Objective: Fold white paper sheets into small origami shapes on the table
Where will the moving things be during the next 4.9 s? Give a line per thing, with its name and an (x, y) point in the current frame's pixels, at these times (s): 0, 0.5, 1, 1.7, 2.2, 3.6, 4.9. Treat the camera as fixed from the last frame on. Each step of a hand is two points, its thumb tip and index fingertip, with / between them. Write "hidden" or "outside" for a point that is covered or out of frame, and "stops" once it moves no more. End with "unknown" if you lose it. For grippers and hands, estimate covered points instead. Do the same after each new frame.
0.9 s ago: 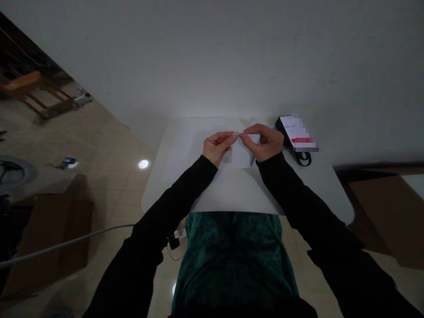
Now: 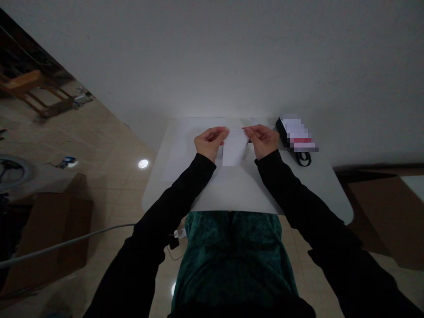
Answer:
folded white paper sheet: (234, 147) (235, 146) (233, 145) (229, 143) (227, 141) (220, 137) (229, 147)
left hand: (229, 130)/(224, 130) (229, 130)/(224, 129) (225, 128)/(221, 128) (220, 127)/(216, 126) (218, 125)/(214, 125) (208, 120)/(204, 121) (228, 130)/(221, 145)
right hand: (244, 128)/(244, 131) (244, 129)/(245, 134) (240, 134)/(240, 141) (234, 137)/(236, 142) (229, 137)/(232, 144) (222, 146)/(224, 146) (234, 139)/(240, 155)

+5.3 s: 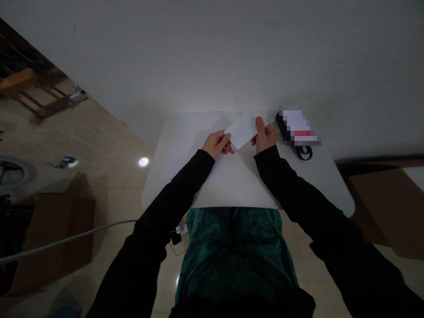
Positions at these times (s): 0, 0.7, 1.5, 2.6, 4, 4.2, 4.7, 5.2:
folded white paper sheet: (241, 130) (231, 129) (226, 138) (229, 136) (233, 149) stops
left hand: (235, 130)/(231, 142) (216, 120)/(217, 127) (216, 125)/(212, 129) (221, 129)/(217, 117) (231, 162)/(232, 163) (233, 161)/(230, 157) (233, 161)/(232, 160) (232, 162)/(235, 159)
right hand: (256, 117)/(251, 137) (245, 130)/(249, 149) (243, 132)/(234, 135) (230, 159)/(228, 141) (242, 151)/(243, 155) (239, 149)/(241, 153) stops

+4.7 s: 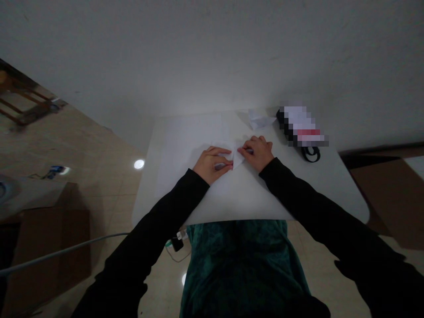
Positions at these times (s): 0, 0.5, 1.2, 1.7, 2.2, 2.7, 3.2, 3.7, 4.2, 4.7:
right hand: (238, 150)/(242, 154) (239, 150)/(243, 154) (238, 150)/(242, 155) (237, 150)/(242, 154) (237, 149)/(242, 154) (237, 149)/(242, 154) (246, 168)/(241, 167) (246, 171)/(240, 168) (246, 173)/(238, 169) (245, 151)/(245, 145)

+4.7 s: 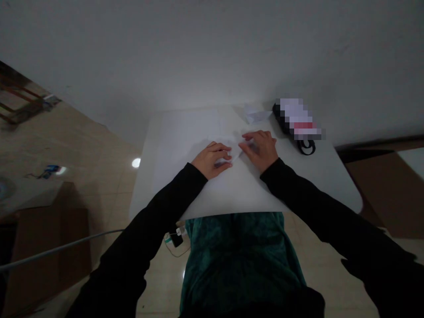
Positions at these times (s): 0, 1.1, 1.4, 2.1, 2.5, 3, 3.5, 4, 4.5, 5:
left hand: (232, 166)/(230, 162) (233, 158)/(234, 156) (232, 158)/(234, 157) (233, 157)/(235, 156) (232, 164)/(235, 155) (232, 164)/(234, 153) (227, 162)/(235, 153) (228, 157)/(234, 154) (201, 149)/(218, 144) (213, 162)/(216, 162)
right hand: (241, 145)/(241, 140) (238, 157)/(236, 155) (238, 170)/(230, 163) (244, 162)/(238, 158) (248, 157)/(241, 154) (236, 160)/(239, 165) (240, 146)/(248, 148) (230, 163)/(244, 156) (233, 150)/(234, 148) (231, 154)/(234, 147)

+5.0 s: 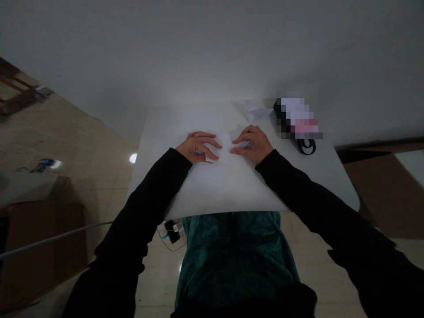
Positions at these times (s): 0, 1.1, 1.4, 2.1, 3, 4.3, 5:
left hand: (211, 160)/(214, 159) (232, 149)/(221, 145) (234, 147)/(223, 145) (226, 142)/(221, 144) (225, 152)/(219, 146) (227, 160)/(230, 153) (228, 159)/(232, 156)
right hand: (230, 152)/(233, 145) (227, 150)/(233, 144) (230, 150)/(230, 146) (242, 156)/(229, 152) (239, 157)/(229, 147) (234, 146)/(238, 143) (233, 145)/(237, 144)

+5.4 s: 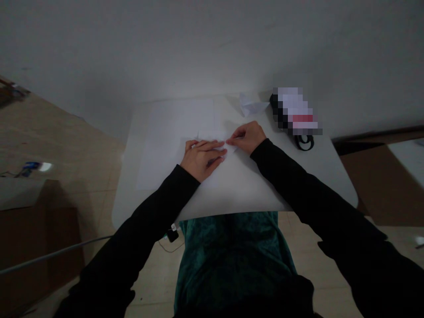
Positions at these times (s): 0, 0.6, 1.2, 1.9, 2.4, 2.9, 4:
right hand: (227, 141)/(231, 142) (225, 141)/(230, 139) (239, 166)/(226, 158) (231, 170)/(220, 165) (244, 159)/(229, 157) (254, 147)/(241, 144) (226, 140)/(236, 140)

